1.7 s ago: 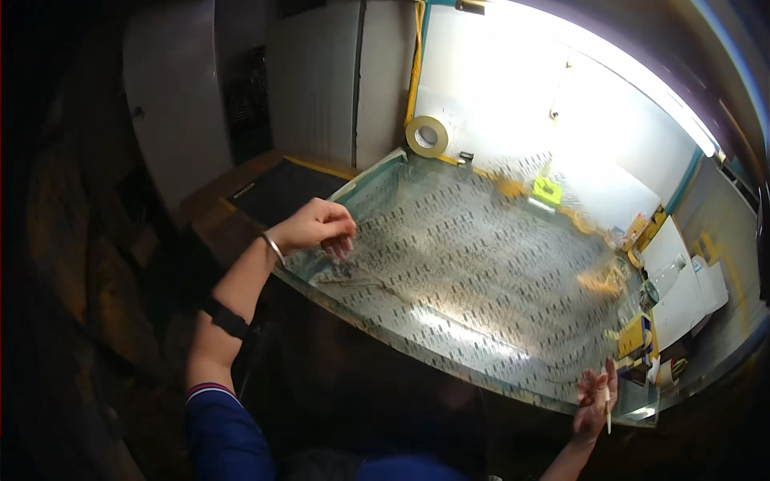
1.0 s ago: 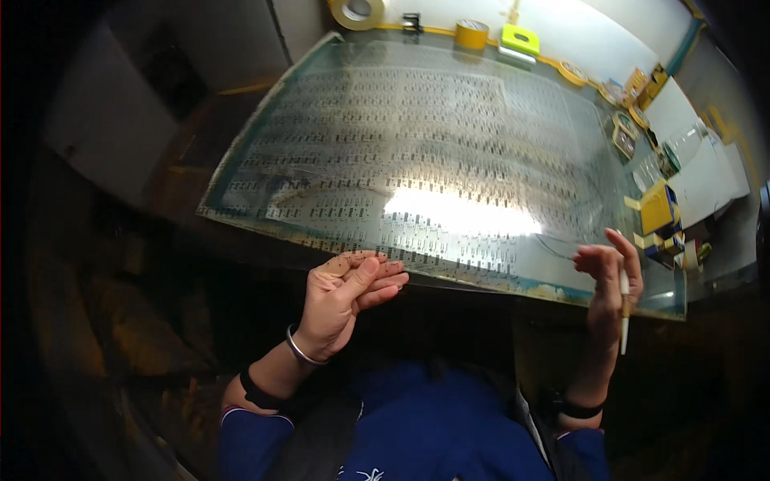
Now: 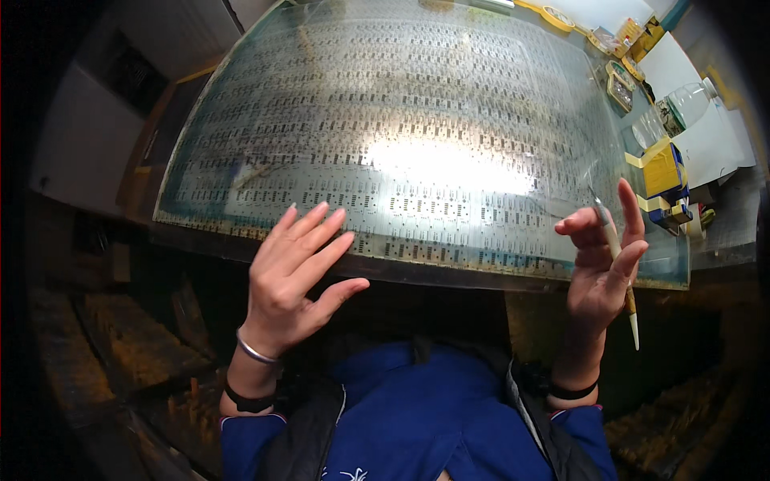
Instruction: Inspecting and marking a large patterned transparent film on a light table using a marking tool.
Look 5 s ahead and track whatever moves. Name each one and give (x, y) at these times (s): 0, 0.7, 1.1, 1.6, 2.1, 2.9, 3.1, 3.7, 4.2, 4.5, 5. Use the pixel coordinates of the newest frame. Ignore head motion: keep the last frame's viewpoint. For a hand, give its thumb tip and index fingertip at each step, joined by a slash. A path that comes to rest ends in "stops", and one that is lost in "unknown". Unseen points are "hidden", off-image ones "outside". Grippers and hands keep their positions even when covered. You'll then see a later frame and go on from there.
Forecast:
white pen-shaped knife with tape band: (620, 265) (552, 238) (544, 253) (539, 232) (536, 233) (532, 233) (532, 236) (535, 232) (530, 232) (521, 260) (519, 263)
left hand: (357, 279)/(350, 239) (386, 272)/(391, 231) unknown
right hand: (649, 247)/(608, 177) (497, 216)/(498, 208) (486, 249)/(487, 245) (491, 213)/(489, 202) (482, 213)/(478, 207) (479, 221)/(473, 214) (476, 225)/(472, 221) (484, 216)/(479, 212) (481, 214)/(475, 208) (468, 263)/(465, 258) (467, 274)/(468, 273)

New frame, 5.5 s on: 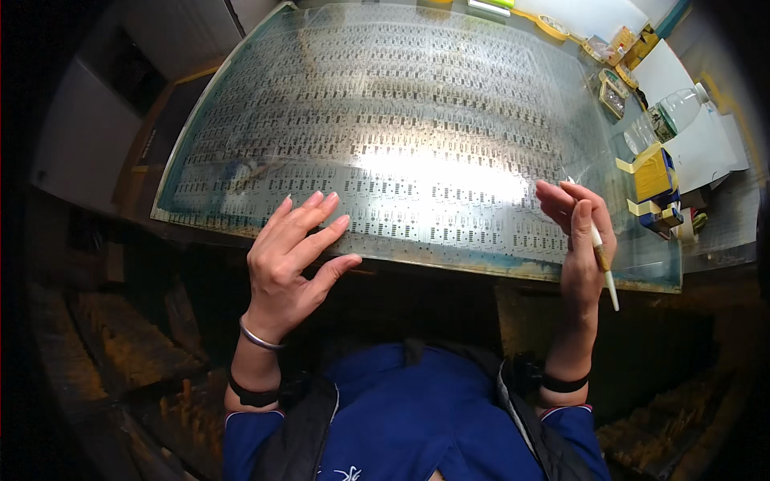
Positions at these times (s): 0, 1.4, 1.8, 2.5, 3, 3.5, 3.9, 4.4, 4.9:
white pen-shaped knife with tape band: (599, 250) (522, 250) (522, 252) (510, 247) (497, 259) (495, 259) (497, 257) (498, 255) (483, 245)
right hand: (589, 200)/(564, 183) (470, 241)/(467, 235) (471, 245)/(468, 240) (461, 242)/(455, 233) (446, 254)/(441, 248) (448, 254)/(443, 248) (445, 253)/(440, 247) (443, 257)/(437, 249) (431, 244)/(427, 239)

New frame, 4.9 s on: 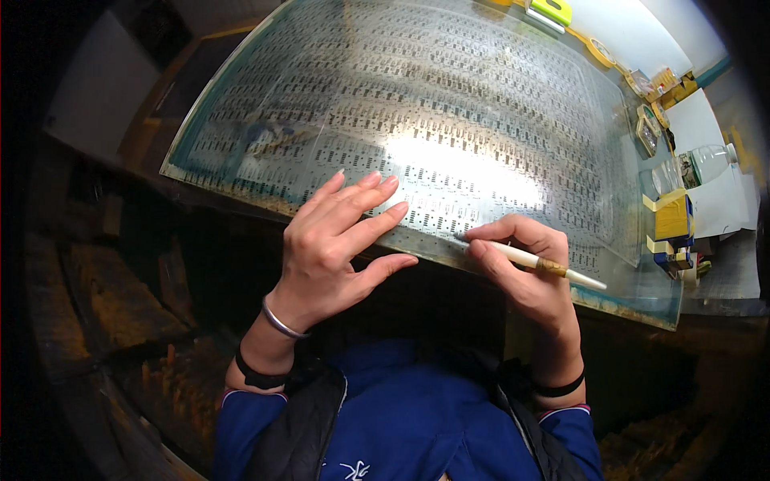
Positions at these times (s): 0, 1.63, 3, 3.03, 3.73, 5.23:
white pen-shaped knife with tape band: (529, 260) (545, 255) (512, 314) (517, 315) (650, 305) (626, 302)
transparent film with black block pattern: (419, 120) (419, 120) (422, 128) (422, 130) (455, 145) (455, 147)
right hand: (479, 250)/(474, 244) (498, 233)/(495, 227) (456, 316)/(447, 302) (465, 329)/(452, 325) (652, 261)/(636, 253) (600, 272)/(615, 260)

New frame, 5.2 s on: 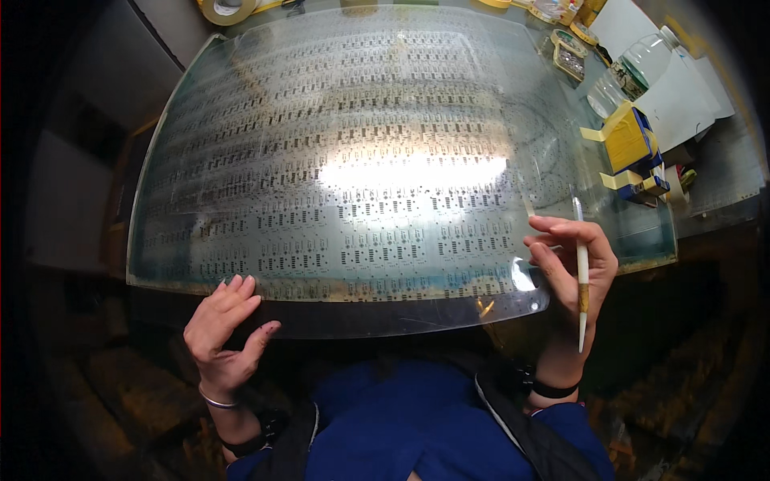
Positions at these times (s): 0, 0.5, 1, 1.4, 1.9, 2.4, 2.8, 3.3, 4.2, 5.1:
white pen-shaped knife with tape band: (582, 271) (583, 269) (582, 270) (581, 264) (581, 261) (589, 263) (588, 265) (591, 264) (595, 265) (604, 264)
transparent film with black block pattern: (351, 168) (343, 173) (341, 178) (342, 180) (327, 183) (320, 180) (331, 174) (330, 173) (330, 172) (286, 183)
left hand: (271, 326)/(255, 298) (270, 337)/(255, 311) (270, 343)/(254, 318) (271, 344)/(254, 319) (266, 350)/(249, 326) (261, 351)/(242, 329) (267, 343)/(249, 321) (263, 344)/(248, 323) (262, 343)/(249, 322) (258, 343)/(242, 323)
right hand: (538, 246)/(551, 226) (538, 245)/(554, 229) (538, 243)/(554, 227) (536, 242)/(550, 224) (536, 243)/(550, 220) (546, 240)/(561, 219) (550, 232)/(564, 216) (554, 229)/(571, 215) (561, 224)/(580, 211) (578, 223)/(588, 211)

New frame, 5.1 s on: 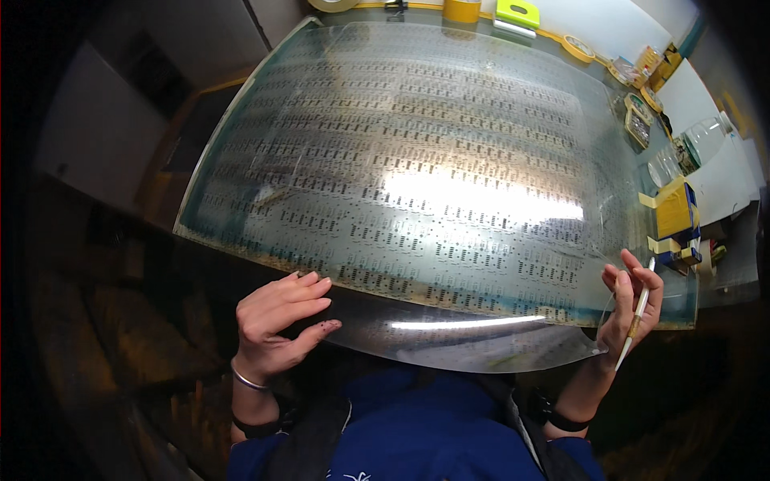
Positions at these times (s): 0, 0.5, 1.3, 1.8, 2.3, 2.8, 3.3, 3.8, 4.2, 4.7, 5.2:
white pen-shaped knife with tape band: (639, 313) (638, 306) (638, 310) (640, 310) (637, 314) (642, 317) (639, 314) (603, 287) (620, 290) (622, 295) (619, 298)
transparent film with black block pattern: (415, 186) (416, 186) (418, 184) (420, 180) (411, 172) (413, 174) (411, 166) (452, 119) stops
transparent film with fine dot pattern: hidden hidden hidden hidden hidden hidden hidden hidden (186, 226) (202, 211) (201, 182)
left hand: (332, 324)/(325, 302) (338, 317)/(330, 298) (341, 314)/(334, 296) (342, 315)/(337, 295) (375, 309)/(370, 283) (329, 334)/(319, 323) (244, 252)/(253, 238) (269, 232)/(278, 214) (218, 265)/(202, 252) (229, 247)/(231, 249) (191, 214)/(191, 217)
right hand: (626, 275)/(636, 267) (629, 271)/(635, 264) (633, 271)/(636, 264) (635, 272)/(636, 265) (639, 270)/(638, 261) (644, 272)/(645, 263) (642, 274)/(642, 268) (592, 265)/(602, 250) (615, 254)/(621, 243) stops

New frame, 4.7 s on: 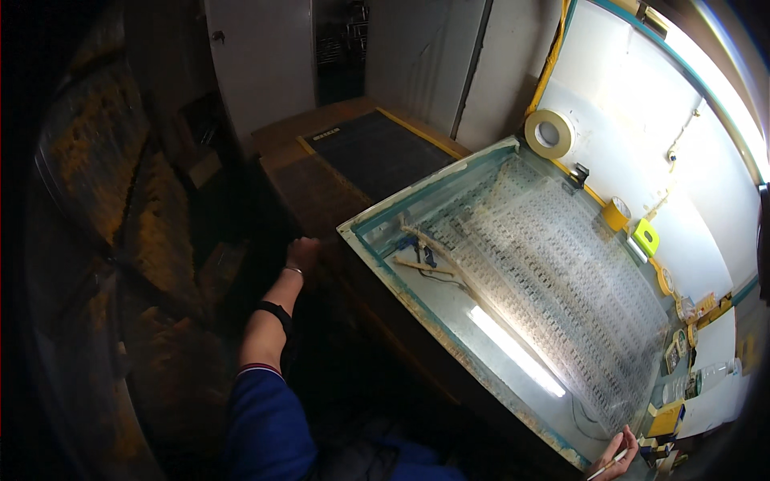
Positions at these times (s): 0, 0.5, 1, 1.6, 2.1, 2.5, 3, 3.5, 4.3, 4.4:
transparent film with fine dot pattern: (315, 198) (340, 178) (514, 287) (537, 332) (517, 323) (522, 326) (592, 364) (581, 363) (584, 357) (581, 357)
left hand: (314, 248)/(313, 251) (311, 194)/(308, 196) (445, 166)/(449, 168) (338, 337)/(347, 328) (363, 283)/(406, 262) (361, 255)/(374, 248) (377, 332)/(401, 332) (390, 324)/(418, 325) (461, 377)/(493, 359) (435, 342)/(439, 333)
right hand: (622, 433)/(629, 430) (621, 435)/(629, 430) (618, 442)/(624, 436) (611, 430)/(622, 423) (613, 435)/(623, 427) (614, 433)/(623, 426) (613, 430)/(618, 422) (593, 432)/(613, 420) (620, 431)/(622, 425) (619, 431)/(622, 425)

